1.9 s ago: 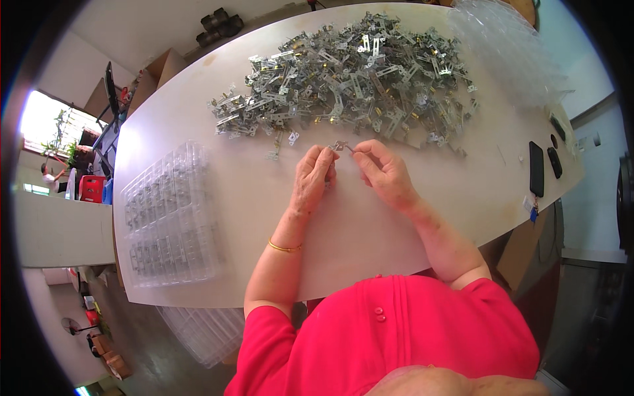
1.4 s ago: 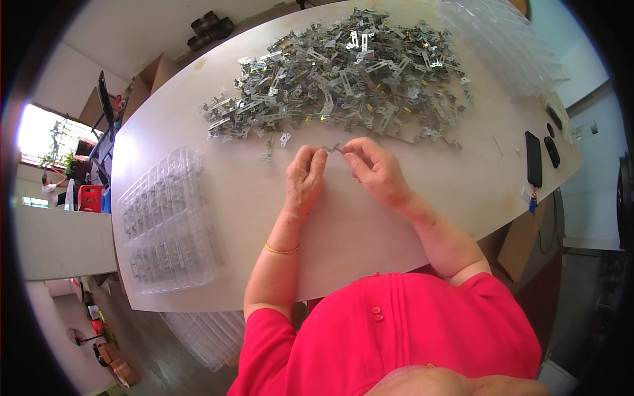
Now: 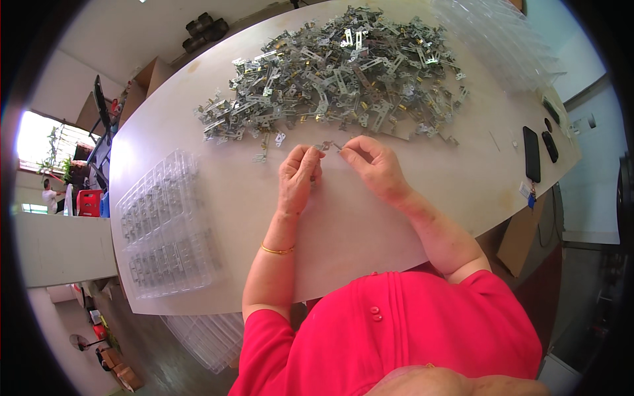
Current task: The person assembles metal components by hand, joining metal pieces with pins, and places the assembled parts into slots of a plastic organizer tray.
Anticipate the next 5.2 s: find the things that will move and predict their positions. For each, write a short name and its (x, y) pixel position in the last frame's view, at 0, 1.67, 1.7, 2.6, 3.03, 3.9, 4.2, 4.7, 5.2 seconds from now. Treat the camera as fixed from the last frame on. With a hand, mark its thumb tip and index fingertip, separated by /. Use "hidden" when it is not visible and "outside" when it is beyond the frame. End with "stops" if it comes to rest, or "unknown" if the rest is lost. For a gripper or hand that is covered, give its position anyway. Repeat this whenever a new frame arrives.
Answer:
thin metal pin: (338, 148) (342, 144) (342, 144) (357, 127) (337, 147) (337, 150) (336, 156) (339, 150) (350, 141)
slotted metal bracket: (321, 150) (331, 156) (331, 156) (347, 149) (324, 146) (334, 151) (330, 150) (336, 152) (335, 158)
left hand: (312, 149)/(322, 157) (326, 158)/(324, 155) (326, 157)/(324, 154) (339, 168)/(343, 146) (328, 160)/(319, 134) (335, 169)/(325, 137) (333, 166)/(321, 135) (336, 169)/(328, 139) (339, 169)/(333, 138)
right hand: (344, 154)/(346, 155) (345, 146)/(341, 148) (345, 147)/(341, 148) (360, 131)/(358, 132) (349, 151)/(347, 146) (349, 153)/(353, 153) (346, 158)/(351, 159) (351, 153)/(355, 155) (363, 138)/(364, 137)

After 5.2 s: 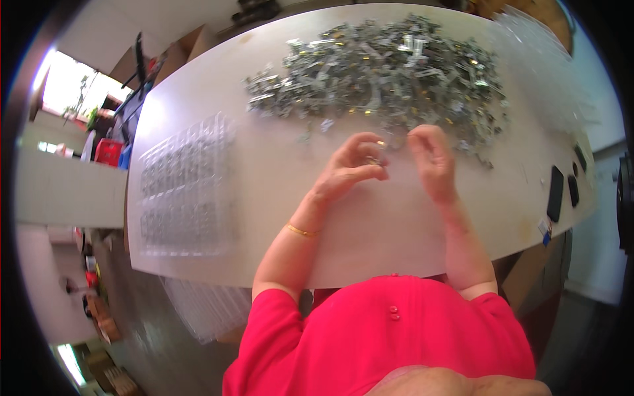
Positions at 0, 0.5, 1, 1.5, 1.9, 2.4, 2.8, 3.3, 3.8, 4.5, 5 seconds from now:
thin metal pin: (395, 142) (407, 135) (403, 137) (386, 144) (372, 149) (360, 166) (359, 169) (359, 169) (358, 167) (344, 197) (345, 199)
slotted metal bracket: (377, 154) (393, 164) (390, 155) (379, 164) (210, 204) (200, 214) (209, 211) (212, 213) (209, 219) stops
left hand: (378, 167)/(377, 136) (388, 180)/(398, 155) (391, 160)/(380, 151) (371, 169)/(362, 164) (211, 193)/(210, 188) (205, 213)/(203, 216) (213, 211)/(209, 216) (215, 214)/(208, 219) (276, 166)/(267, 166) (329, 142)/(324, 139) (322, 138)/(317, 137)
right hand: (407, 142)/(408, 141) (412, 140)/(408, 138) (409, 133)/(406, 133) (403, 138)/(401, 136) (379, 154)/(378, 155) (368, 168)/(369, 169) (368, 171)/(369, 171) (367, 172)/(369, 172) (366, 171)/(368, 172) (355, 199)/(356, 196) (355, 199)/(359, 197)

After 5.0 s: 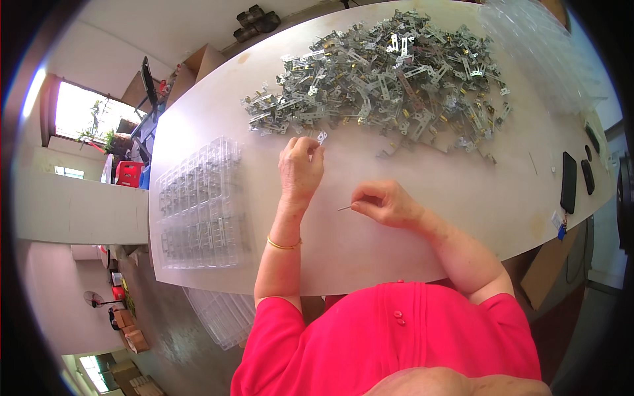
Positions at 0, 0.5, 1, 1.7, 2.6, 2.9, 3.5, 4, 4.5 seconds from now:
thin metal pin: (346, 208) (347, 206) (349, 203) (350, 203) (380, 145) (375, 152) (375, 154) stops
slotted metal bracket: hidden hidden hidden (262, 99) (356, 149) (359, 152) (361, 153) (360, 155) (363, 161)
left hand: (321, 149)/(317, 149) (273, 127)/(270, 130) (255, 104)/(261, 94) (258, 98)/(260, 96) (350, 144)/(362, 148) (353, 149)/(361, 155) (356, 152)/(360, 158) (357, 155)/(357, 160) (367, 162)/(364, 163)
right hand: (355, 208)/(359, 205) (358, 206)/(360, 204) (360, 204)/(363, 201) (359, 203)/(362, 202) (388, 152)/(387, 154) (383, 158)/(382, 160) (381, 159)/(381, 162) (378, 162)/(377, 153) (377, 162)/(378, 162)

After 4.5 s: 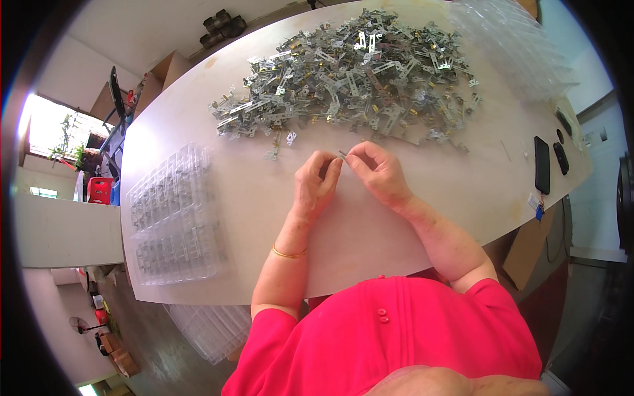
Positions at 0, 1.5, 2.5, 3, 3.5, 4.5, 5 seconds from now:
thin metal pin: (343, 154) (343, 151) (366, 139) hidden hidden (349, 153) (355, 144)
slotted metal bracket: (335, 158) (333, 156) (353, 164) (338, 169) (347, 151) (342, 152) (344, 156)
left hand: (338, 159)/(335, 160) (327, 156)/(328, 162) (347, 164)/(348, 170) (334, 155)/(342, 164) (341, 163)/(344, 139) (334, 152)/(340, 158) (341, 159)/(340, 160)
right hand: (349, 158)/(350, 159) (353, 153)/(351, 156) (369, 138)/(366, 144) (355, 160)/(355, 160) (380, 130)/(373, 133) (355, 154)/(355, 157) (354, 155)/(356, 152)

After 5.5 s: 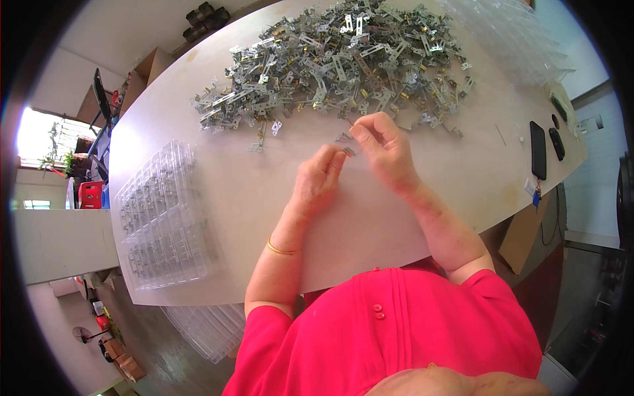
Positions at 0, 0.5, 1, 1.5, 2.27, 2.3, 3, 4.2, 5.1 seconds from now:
thin metal pin: (350, 123) (339, 133) (341, 138) (337, 137) (343, 128) (342, 130) (350, 123) (341, 136) (337, 127)
slotted metal bracket: (343, 149) (322, 137) (324, 140) (329, 146) (334, 145) (334, 145) (343, 148) (334, 140) (333, 143)
left hand: (344, 158)/(343, 156) (312, 139)/(325, 147) (315, 140)/(323, 145) (326, 148)/(327, 150) (334, 151)/(331, 147) (333, 150)/(330, 146) (341, 160)/(351, 154) (337, 154)/(332, 139) (327, 156)/(334, 149)
right hand: (354, 131)/(355, 131) (346, 139)/(348, 146) (346, 141)/(349, 147) (349, 136)/(345, 142) (350, 131)/(348, 135) (349, 133)/(347, 137) (358, 124)/(353, 128) (348, 142)/(351, 141) (349, 130)/(346, 129)

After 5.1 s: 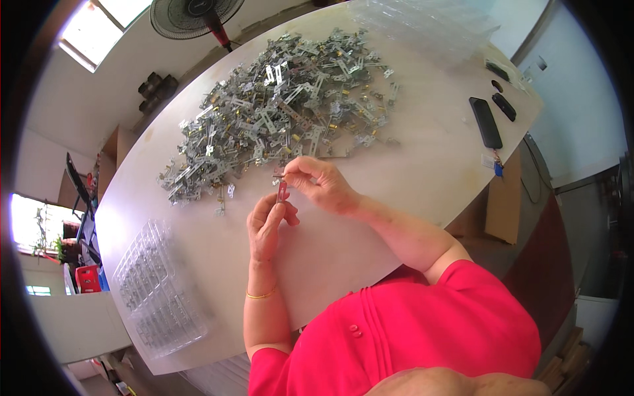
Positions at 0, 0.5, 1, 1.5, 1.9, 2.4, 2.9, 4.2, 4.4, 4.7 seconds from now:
thin metal pin: (279, 176) (279, 173) (279, 186) (280, 199) (280, 207) (281, 207) (279, 211) (270, 214) (270, 211) (270, 206)
slotted metal bracket: (282, 190) (278, 193) (263, 204) (233, 245) (262, 261) (239, 258) (155, 250) (159, 264) stops
left hand: (280, 204)/(286, 195) (280, 202)/(273, 195) (268, 198)/(262, 195) (239, 253)/(229, 252) (266, 271)/(257, 271) (241, 271)/(232, 270) (152, 252)/(153, 255) (346, 355)/(341, 350) (376, 373)/(415, 390) (441, 363)/(457, 375)
right hand: (290, 176)/(288, 175) (287, 177)/(287, 177) (293, 161)/(294, 161) (286, 199)/(286, 200) (286, 206)/(289, 208) (287, 207)/(289, 208) (286, 210)/(287, 211) (279, 213)/(281, 213) stops

